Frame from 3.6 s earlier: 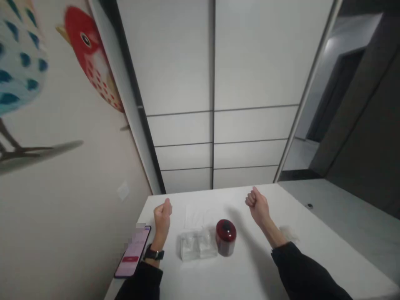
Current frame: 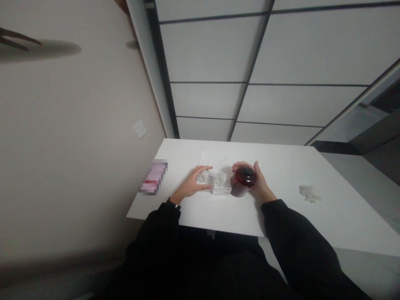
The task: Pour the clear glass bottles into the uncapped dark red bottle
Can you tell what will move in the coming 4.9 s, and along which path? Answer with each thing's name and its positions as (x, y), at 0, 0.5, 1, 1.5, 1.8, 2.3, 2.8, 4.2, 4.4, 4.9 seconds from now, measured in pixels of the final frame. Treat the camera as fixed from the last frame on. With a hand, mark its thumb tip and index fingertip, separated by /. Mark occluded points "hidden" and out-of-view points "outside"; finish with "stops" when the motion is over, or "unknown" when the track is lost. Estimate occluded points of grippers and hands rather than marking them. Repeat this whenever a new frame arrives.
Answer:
clear bottle stopper with stem: (204, 175) (204, 175) (204, 172) (203, 162) (202, 160) (205, 149) (205, 156) stops
left hand: (213, 188)/(212, 170) (212, 187)/(207, 169) (209, 179)/(205, 166) (206, 168)/(201, 158) (203, 166)/(198, 154) (208, 151)/(204, 143) (208, 156)/(206, 152) (225, 195)/(224, 180) (225, 195)/(222, 182) (225, 196)/(223, 163)
right hand: (255, 160)/(237, 166) (253, 160)/(235, 166) (253, 159)/(232, 165) (252, 159)/(228, 167) (251, 158)/(226, 167) stops

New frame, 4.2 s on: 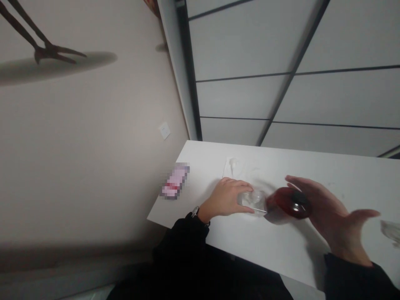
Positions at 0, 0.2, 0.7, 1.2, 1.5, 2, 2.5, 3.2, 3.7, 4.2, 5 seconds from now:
clear bottle stopper with stem: (256, 197) (256, 197) (256, 197) (256, 197) (256, 197) (256, 190) (256, 187) (258, 179) (258, 177) (244, 156) (247, 166)
left hand: (256, 214)/(254, 195) (255, 213)/(251, 197) (256, 216)/(255, 174) (260, 207)/(256, 164) (259, 205)/(260, 166) (254, 194)/(265, 176) (254, 191)/(260, 182) (255, 185)/(260, 172) (254, 185)/(257, 172) (246, 159)/(246, 152) (300, 201)/(314, 203)

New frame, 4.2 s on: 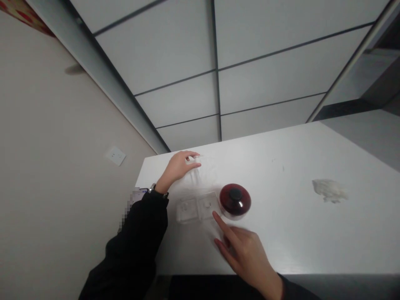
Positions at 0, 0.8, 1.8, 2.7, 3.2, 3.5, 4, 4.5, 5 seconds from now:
dark red bottle: (234, 202) (235, 203) (236, 205) (246, 204) (251, 210) (244, 234) (219, 242) stops
clear square glass bottle: (187, 211) (187, 211) (187, 211) (187, 211) (187, 211) (189, 210) (182, 222) (177, 246) (176, 248)
clear bottle stopper with stem: (196, 164) (202, 174) stops
small black round cap: (236, 196) hidden (236, 189) (233, 178) stops
left hand: (200, 165)/(199, 158) (241, 200)/(253, 198) (246, 198)/(241, 191) (232, 177)/(235, 178) (216, 177)/(217, 170) (192, 221)/(181, 190) (188, 238)/(178, 208) (186, 265)/(176, 209) (184, 270)/(181, 213)
right hand: (218, 239)/(212, 214) (231, 208)/(235, 183) (231, 209)/(236, 182) (237, 213)/(247, 186) (244, 220)/(253, 193) (237, 242)/(246, 210) (213, 258)/(227, 218) stops

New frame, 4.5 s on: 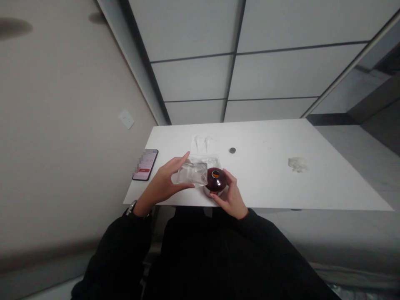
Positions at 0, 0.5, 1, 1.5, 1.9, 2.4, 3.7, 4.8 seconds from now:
clear square glass bottle: (191, 173) (192, 171) (192, 170) (193, 169) (192, 169) (192, 169) (196, 167) (198, 167)
left hand: (195, 186)/(192, 151) (195, 185)/(197, 152) (198, 185)/(201, 153) (199, 184)/(204, 154) (198, 182)/(204, 156) (199, 182)/(206, 156) (203, 182)/(207, 157) (206, 181)/(207, 158)

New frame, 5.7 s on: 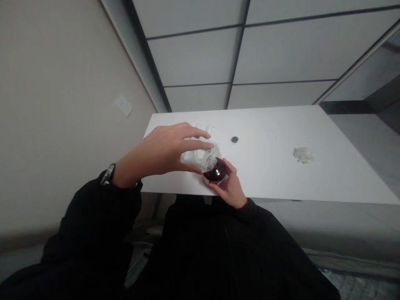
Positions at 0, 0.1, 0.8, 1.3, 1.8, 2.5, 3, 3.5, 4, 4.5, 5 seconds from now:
clear square glass bottle: (199, 156) (200, 156) (204, 155) (208, 157) (211, 158) (215, 158) (218, 159) (220, 161) (221, 161) (221, 161) (190, 155)
left hand: (202, 168)/(211, 150) (203, 167)/(212, 149) (205, 166)/(214, 151) (208, 168)/(218, 154) (211, 168)/(219, 155) (211, 170)/(218, 156) (215, 169)/(222, 157) (218, 169)/(224, 157) unknown

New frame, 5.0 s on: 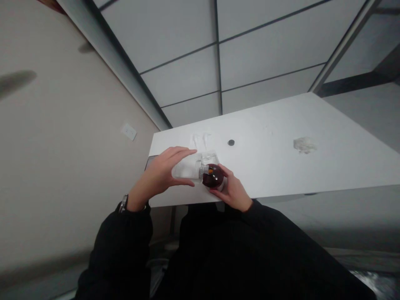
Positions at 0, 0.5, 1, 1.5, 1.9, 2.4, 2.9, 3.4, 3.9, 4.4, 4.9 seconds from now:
clear square glass bottle: (187, 168) (183, 166) (190, 162) (197, 161) (202, 160) (209, 160) (213, 162) (215, 162) (215, 163) (211, 160) (186, 168)
left hand: (197, 185)/(198, 154) (189, 176)/(179, 152) (193, 180)/(185, 144) (197, 179)/(199, 141) (203, 178)/(210, 142) (206, 173)/(217, 142) (209, 172)/(222, 143) (210, 170)/(226, 144) (208, 169)/(225, 143) (208, 172)/(217, 140) (192, 180)/(188, 154)

